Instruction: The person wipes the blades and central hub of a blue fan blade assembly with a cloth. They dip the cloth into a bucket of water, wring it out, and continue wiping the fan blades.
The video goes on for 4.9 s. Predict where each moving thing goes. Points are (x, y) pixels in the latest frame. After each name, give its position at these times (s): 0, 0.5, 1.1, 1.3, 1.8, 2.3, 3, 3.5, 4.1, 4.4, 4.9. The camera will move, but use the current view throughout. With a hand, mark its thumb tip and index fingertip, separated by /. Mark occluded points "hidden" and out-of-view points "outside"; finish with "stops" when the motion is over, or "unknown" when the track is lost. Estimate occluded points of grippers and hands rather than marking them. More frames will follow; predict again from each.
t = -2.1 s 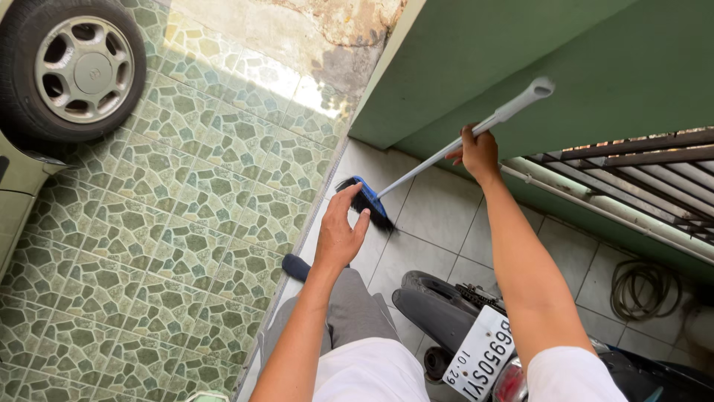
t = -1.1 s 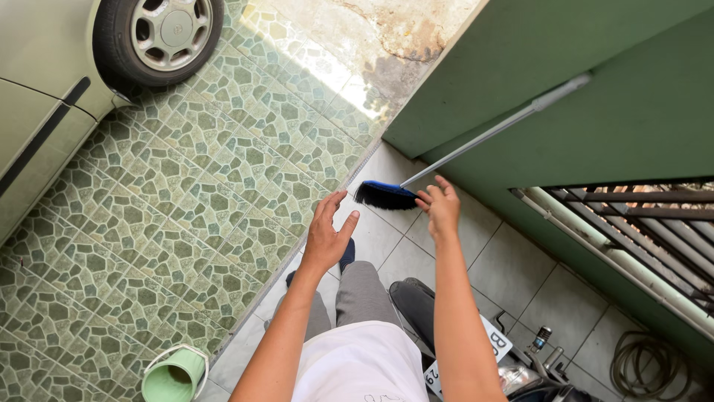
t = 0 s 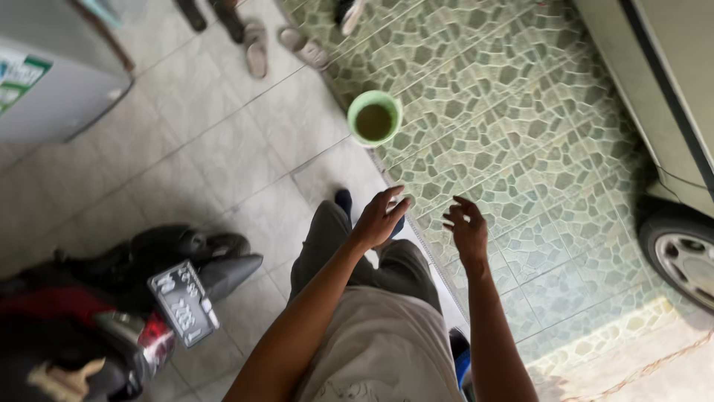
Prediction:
gray cloth: hidden hidden (416, 196) (416, 196) (285, 321) (246, 212) (464, 21) outside outside outside outside
blue three-blade fan propeller: hidden hidden hidden hidden hidden hidden outside outside outside (710, 304) outside
left hand: (407, 203)/(401, 186) (346, 267)/(351, 254) (342, 236)/(347, 231) (357, 237)/(362, 231) (291, 275)/(306, 270) (277, 237)/(273, 242) (451, 24)/(484, 50) outside outside outside outside
right hand: (454, 206)/(454, 195) (387, 303)/(393, 295) (342, 260)/(350, 259) (373, 258)/(380, 267) (277, 314)/(276, 317) (210, 238)/(225, 255) (444, 107)/(462, 101) outside outside outside outside

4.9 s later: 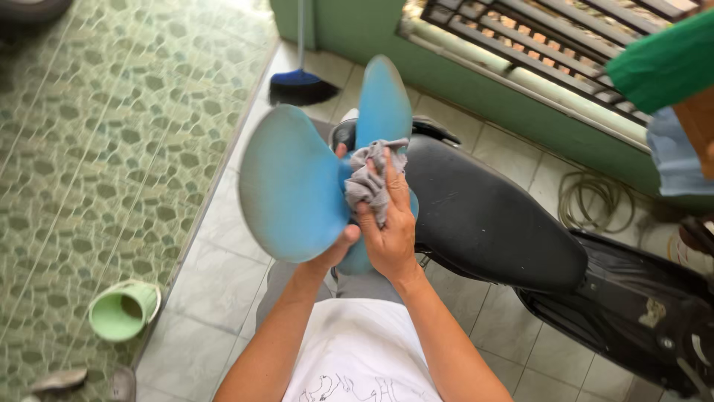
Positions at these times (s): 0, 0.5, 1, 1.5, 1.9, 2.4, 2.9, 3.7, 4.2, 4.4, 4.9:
gray cloth: (373, 179) (267, 158) (197, 185) (189, 181) (201, 179) (359, 244) (421, 191) (401, 193) (436, 199) (394, 186) (397, 195)
blue three-blade fan propeller: (359, 179) (295, 176) (275, 172) (277, 168) (287, 174) (387, 210) (395, 193) (381, 205) (357, 168) (358, 175) (350, 191)
left hand: (369, 221)/(350, 165) (205, 227)/(198, 157) (151, 212)/(154, 145) (165, 197)/(148, 146) (154, 210)/(131, 155) (344, 237)/(344, 187) (398, 223)/(396, 213) (401, 239)/(401, 219) (377, 187)/(373, 178) (376, 191)/(375, 180) (259, 228)/(256, 213)
right hand: (361, 204)/(380, 167) (248, 167)/(255, 137) (195, 200)/(173, 172) (172, 202)/(140, 181) (179, 186)/(166, 165) (368, 234)/(372, 226) (416, 192)/(423, 184) (399, 219)/(399, 191) (443, 201)/(444, 192) (380, 206)/(397, 176) (390, 215)/(398, 186)

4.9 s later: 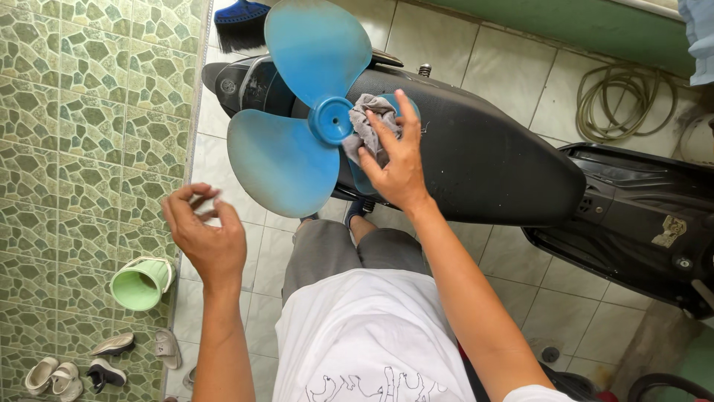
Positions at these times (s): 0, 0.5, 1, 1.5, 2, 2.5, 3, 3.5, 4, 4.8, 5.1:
gray cloth: (371, 126) (389, 102) (405, 142) (390, 126) (422, 138) (423, 98) (419, 138) (424, 151) (421, 146) (415, 122) (411, 117)
blue three-blade fan propeller: (332, 121) (351, 133) (359, 134) (365, 134) (367, 127) (366, 122) (368, 122) (366, 119) (370, 118) (371, 126) (383, 124)
left hand: (216, 200)/(205, 185) (355, 164)/(361, 105) (362, 161)/(362, 109) (369, 162)/(377, 103) (368, 159)/(386, 101) (379, 143)/(387, 92) (380, 141)/(388, 93) (379, 138)/(388, 90) (380, 137)/(390, 88) (380, 152)/(389, 92) (380, 151)/(393, 89)
right hand: (368, 152)/(370, 116) (382, 118)/(390, 93) (410, 146)/(420, 132) (395, 130)/(396, 117) (418, 145)/(433, 133) (407, 110)/(419, 102) (416, 145)/(425, 137) (423, 156)/(432, 151) (426, 148)/(433, 151) (450, 123)/(472, 102) (402, 143)/(410, 121)

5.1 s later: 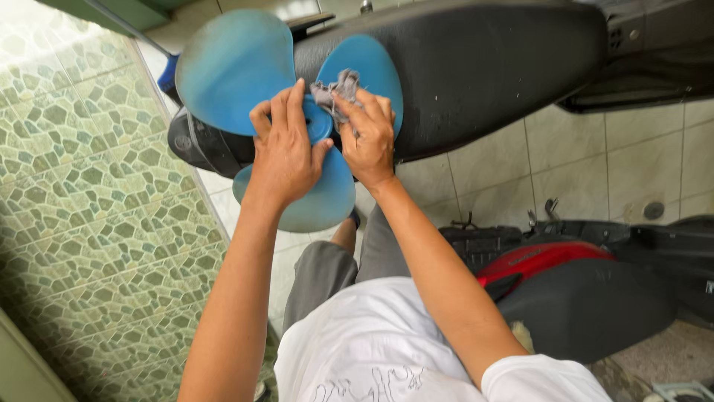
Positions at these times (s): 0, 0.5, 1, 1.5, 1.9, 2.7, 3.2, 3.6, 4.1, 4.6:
gray cloth: (338, 94) (328, 95) (315, 60) (370, 125) (369, 73) (365, 182) (412, 142) (316, 64) (294, 59) (335, 50)
blue three-blade fan propeller: (311, 121) (306, 127) (305, 128) (304, 125) (305, 119) (301, 103) (290, 117) (309, 112) (309, 114) (301, 109)
left hand: (327, 145)/(297, 84) (326, 150)/(299, 93) (325, 155)/(299, 99) (322, 151)/(299, 94) (326, 145)/(299, 88) (307, 114)/(333, 111) (324, 127)/(267, 87) (337, 128)/(292, 81) (334, 139)/(298, 88) (326, 131)/(294, 78)
right hand: (346, 122)/(338, 99) (342, 114)/(335, 96) (321, 68)/(325, 55) (368, 134)/(371, 119) (364, 94)/(369, 80) (360, 181)/(360, 169) (428, 139)/(417, 121) (325, 88)/(320, 64) (310, 79)/(298, 60) (345, 63)/(342, 48)

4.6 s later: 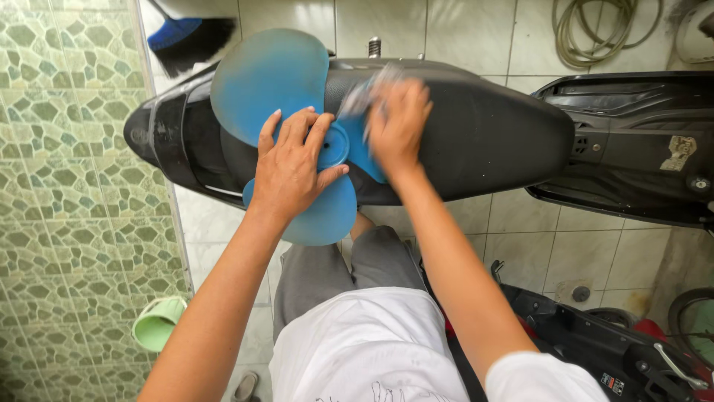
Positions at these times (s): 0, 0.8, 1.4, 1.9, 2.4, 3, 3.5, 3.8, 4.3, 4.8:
gray cloth: (370, 93) (402, 155) (402, 149) (374, 196) (372, 165) (374, 162) (396, 114) (387, 177) (463, 165) (418, 221)
blue three-blade fan propeller: (327, 145) (329, 153) (329, 154) (331, 152) (334, 150) (336, 151) (335, 149) (334, 148) (344, 156) (350, 154)
left hand: (345, 171)/(329, 115) (348, 174)/(332, 123) (349, 175)/(332, 124) (351, 171)/(331, 124) (354, 166)/(335, 119) (355, 171)/(333, 121) (355, 171)/(334, 119) (355, 170)/(336, 117) (359, 182)/(350, 126) (351, 185)/(315, 116)
right hand: (376, 107)/(378, 93) (396, 152)/(405, 152) (404, 143)/(413, 143) (370, 191)/(377, 187) (376, 186)/(368, 164) (382, 185)/(366, 171) (403, 114)/(409, 94) (393, 177)/(398, 165) (493, 145)/(485, 132) (422, 201)/(421, 189)

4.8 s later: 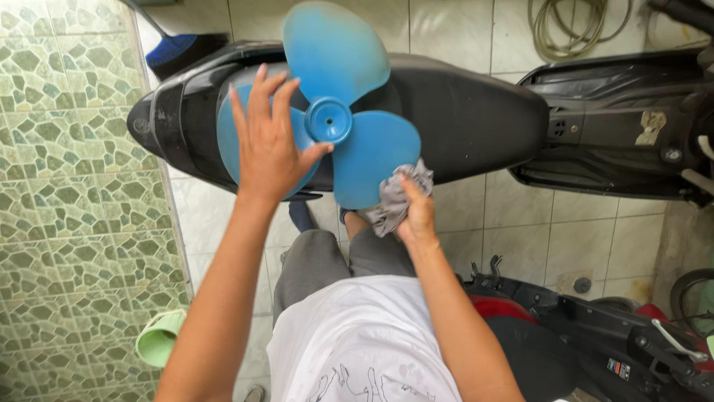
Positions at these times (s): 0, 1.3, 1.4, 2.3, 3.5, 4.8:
gray cloth: (399, 198) (352, 104) (350, 102) (344, 76) (375, 124) (392, 133)
left hand: (331, 151)/(295, 85) (341, 162)/(308, 88) (339, 166)/(313, 91) (339, 154)/(316, 90) (339, 156)/(330, 82) (345, 152)/(336, 78)
right hand: (402, 177)/(400, 167) (347, 120)/(349, 113) (344, 110)/(346, 108) (343, 104)/(345, 91) (361, 144)/(371, 124) (401, 121)/(413, 123)

